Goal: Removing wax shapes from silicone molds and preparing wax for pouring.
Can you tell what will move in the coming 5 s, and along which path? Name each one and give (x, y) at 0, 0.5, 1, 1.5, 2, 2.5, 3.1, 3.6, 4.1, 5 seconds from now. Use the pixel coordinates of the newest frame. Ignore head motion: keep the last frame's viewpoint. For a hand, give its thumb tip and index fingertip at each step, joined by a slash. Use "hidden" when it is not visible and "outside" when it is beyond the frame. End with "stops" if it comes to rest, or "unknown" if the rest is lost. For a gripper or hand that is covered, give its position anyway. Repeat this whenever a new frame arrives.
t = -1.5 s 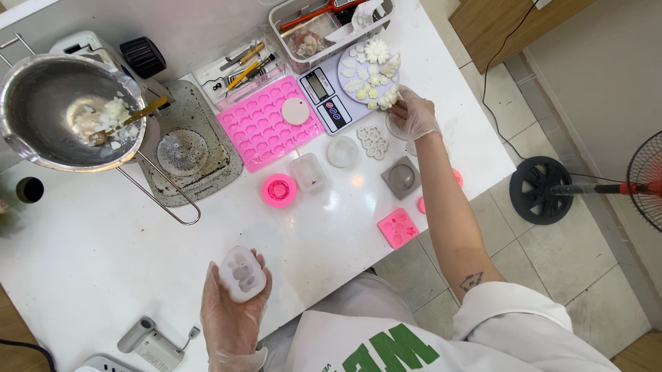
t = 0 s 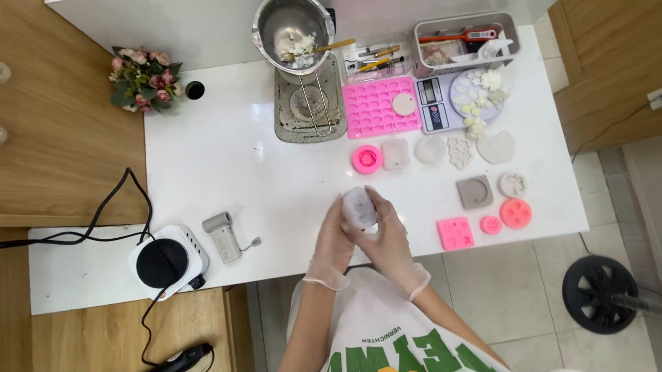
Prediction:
translucent oval silicone mold: (359, 208) (426, 199) (428, 189) stops
white wax flower cluster: (476, 127) (476, 127) (476, 127) (476, 127) (469, 122) (480, 127) (477, 118) (477, 113) (473, 117) (481, 111)
small round pale yellow wax piece: hidden hidden hidden (458, 123) (458, 123) (450, 129) (448, 132) (442, 126) (440, 127) (442, 135)
left hand: (336, 198)/(353, 194) (311, 255)/(322, 250) (278, 271)/(293, 264) (321, 246)/(335, 247) (454, 140)/(445, 140) (461, 137)/(448, 122) (458, 132)/(449, 120) (450, 130)/(444, 113) (449, 133)/(443, 115) (445, 137)/(447, 124)
right hand: (343, 228)/(369, 190) (418, 208)/(435, 191) (418, 191)/(438, 174) (485, 160)/(500, 152) (461, 130)/(473, 125) (467, 127)/(473, 136) (482, 114)/(480, 131) (483, 116)/(476, 128) (484, 117)/(482, 131) (496, 132)/(494, 142)

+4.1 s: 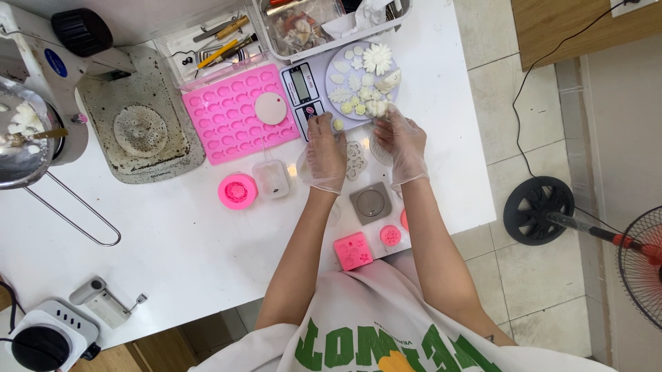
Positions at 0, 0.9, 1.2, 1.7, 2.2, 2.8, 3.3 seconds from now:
small round pale yellow wax piece: (337, 125) (342, 132) (334, 124) (322, 79) (318, 74) (352, 99) (356, 106)
left hand: (344, 137)/(333, 116) (343, 140)/(340, 127) (338, 133)/(332, 120) (329, 87)/(322, 73) (327, 82)/(319, 65) (356, 110)/(354, 93) (356, 116)/(356, 101)
right hand: (392, 106)/(397, 116) (399, 137)/(404, 142) (408, 141)/(412, 143) (420, 148)/(424, 149) (429, 153)/(431, 153) (434, 163)/(433, 162) (443, 170)/(438, 168)

